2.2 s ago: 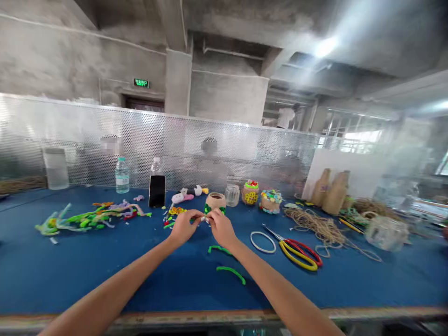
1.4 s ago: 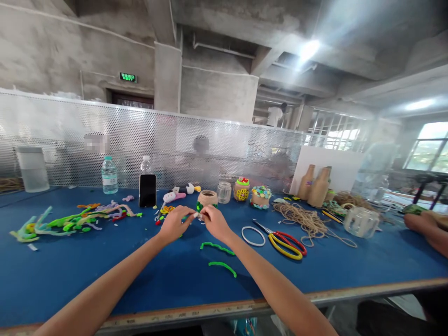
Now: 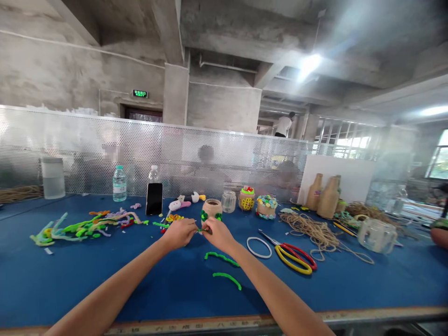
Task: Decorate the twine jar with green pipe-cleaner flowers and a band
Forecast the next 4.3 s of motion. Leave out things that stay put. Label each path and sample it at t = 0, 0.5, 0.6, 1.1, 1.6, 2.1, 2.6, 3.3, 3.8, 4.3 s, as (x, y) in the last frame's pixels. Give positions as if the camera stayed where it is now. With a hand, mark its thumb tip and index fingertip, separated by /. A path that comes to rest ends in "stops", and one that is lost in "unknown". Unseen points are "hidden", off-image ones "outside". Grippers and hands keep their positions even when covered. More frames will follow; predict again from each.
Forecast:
left hand: (194, 230)/(197, 234) (192, 230)/(194, 235) (193, 229)/(195, 234) (198, 229)/(199, 233) (192, 224)/(198, 228) (196, 230)/(198, 233) (190, 235)/(196, 233) (197, 226)/(201, 227) (191, 229)/(194, 231) (200, 237)/(202, 236)
right hand: (200, 232)/(202, 231) (201, 231)/(200, 237) (202, 229)/(201, 235) (195, 225)/(196, 225) (204, 226)/(199, 228) (205, 221)/(204, 225) unknown

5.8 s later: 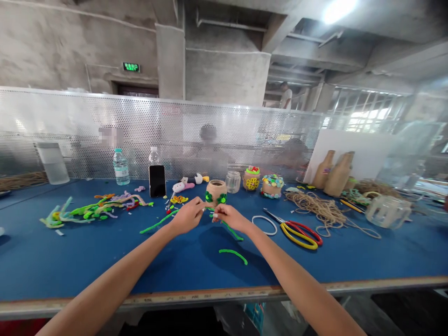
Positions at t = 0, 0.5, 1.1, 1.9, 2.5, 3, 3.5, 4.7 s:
wavy green pipe cleaner: (228, 227) (221, 232) (210, 229) (224, 232) (219, 232) (219, 234) (223, 236) hidden
left hand: (203, 209)/(213, 206) (208, 209)/(213, 202) (208, 205)/(211, 204) (211, 207)/(213, 204) (210, 208)/(210, 208) (211, 208)/(211, 210) (210, 214)/(209, 216) (211, 205)/(212, 212)
right hand: (213, 215)/(213, 218) (211, 208)/(212, 214) (209, 207)/(208, 212) (212, 204)/(212, 213) (212, 202)/(214, 214) (212, 206)/(214, 215) (209, 210)/(214, 219) (215, 205)/(212, 210)

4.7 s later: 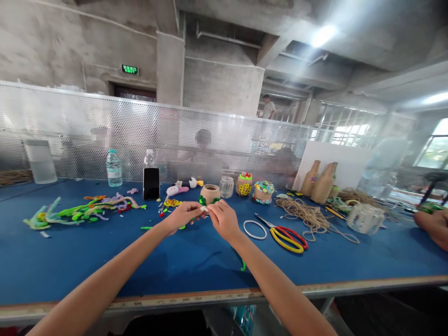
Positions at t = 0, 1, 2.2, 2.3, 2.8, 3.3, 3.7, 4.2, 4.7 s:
long green pipe cleaner: (168, 225) (172, 224) (141, 199) (145, 201) (144, 229) (129, 233) (132, 231) (125, 231) (120, 233)
wavy green pipe cleaner: hidden (218, 209) (195, 208) (194, 207) (188, 225) (187, 224) (179, 228) (173, 229) (173, 226)
short curved green pipe cleaner: (244, 264) (244, 264) (244, 264) (244, 264) (244, 264) (250, 248) (224, 234) (216, 225) (211, 224)
left hand: (204, 208)/(205, 215) (203, 212)/(204, 219) (190, 204)/(191, 207) (189, 205)/(190, 207) (208, 224)/(215, 220) (203, 228)/(216, 220) (208, 227)/(212, 224) (205, 221)/(205, 215) (206, 217)/(205, 216)
right hand: (208, 209)/(206, 213) (207, 210)/(205, 216) (214, 214)/(215, 222) (213, 213)/(212, 219) (209, 224)/(208, 220) (226, 241)/(227, 242) (209, 224)/(208, 224) (205, 218)/(205, 220) (204, 212)/(203, 214)

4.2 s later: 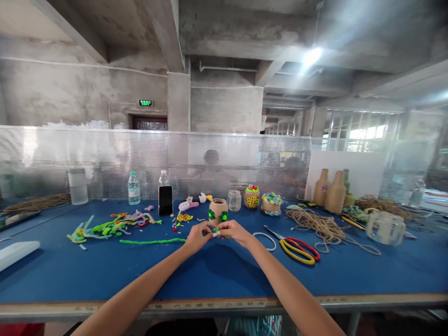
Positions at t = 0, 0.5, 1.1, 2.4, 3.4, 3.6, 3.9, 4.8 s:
wavy green pipe cleaner: (186, 241) (187, 239) (186, 239) (186, 242) (201, 247) (201, 247) (197, 246) (185, 236)
short curved green pipe cleaner: (222, 233) (218, 233) hidden hidden (222, 234) (227, 238) (231, 261) (216, 223)
left hand: (215, 233)/(214, 227) (215, 229)/(215, 229) (210, 235)/(216, 228) (213, 228)/(211, 229) (215, 240)/(212, 235) (211, 259)/(211, 248) (214, 244)/(211, 244) (209, 228)/(215, 223)
right hand: (215, 230)/(214, 233) (213, 225)/(213, 227) (214, 231)/(209, 219) (209, 227)/(209, 230) (213, 226)/(212, 227) (215, 227)/(215, 226) (216, 235)/(216, 234) (216, 231)/(215, 232)

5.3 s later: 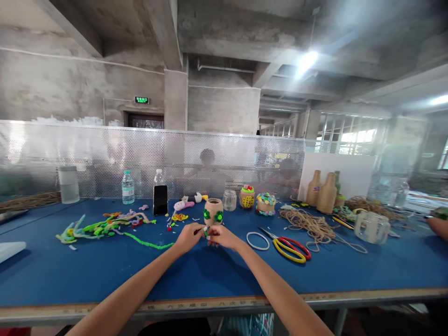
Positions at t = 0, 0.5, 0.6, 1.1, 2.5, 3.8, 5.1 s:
long green pipe cleaner: (140, 241) (142, 235) (143, 234) (142, 236) (130, 260) (119, 266) (121, 264)
right hand: (204, 234)/(204, 236) (206, 229)/(204, 235) (205, 231)/(203, 236) (205, 229)/(204, 236) (208, 225)/(207, 229) stops

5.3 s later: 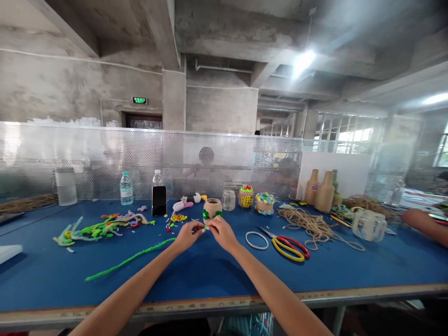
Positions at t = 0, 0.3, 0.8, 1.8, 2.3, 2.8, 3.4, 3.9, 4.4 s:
long green pipe cleaner: (119, 266) (118, 265) (121, 262) (132, 248) (132, 243) (132, 245) (131, 248) (133, 247) (135, 242)

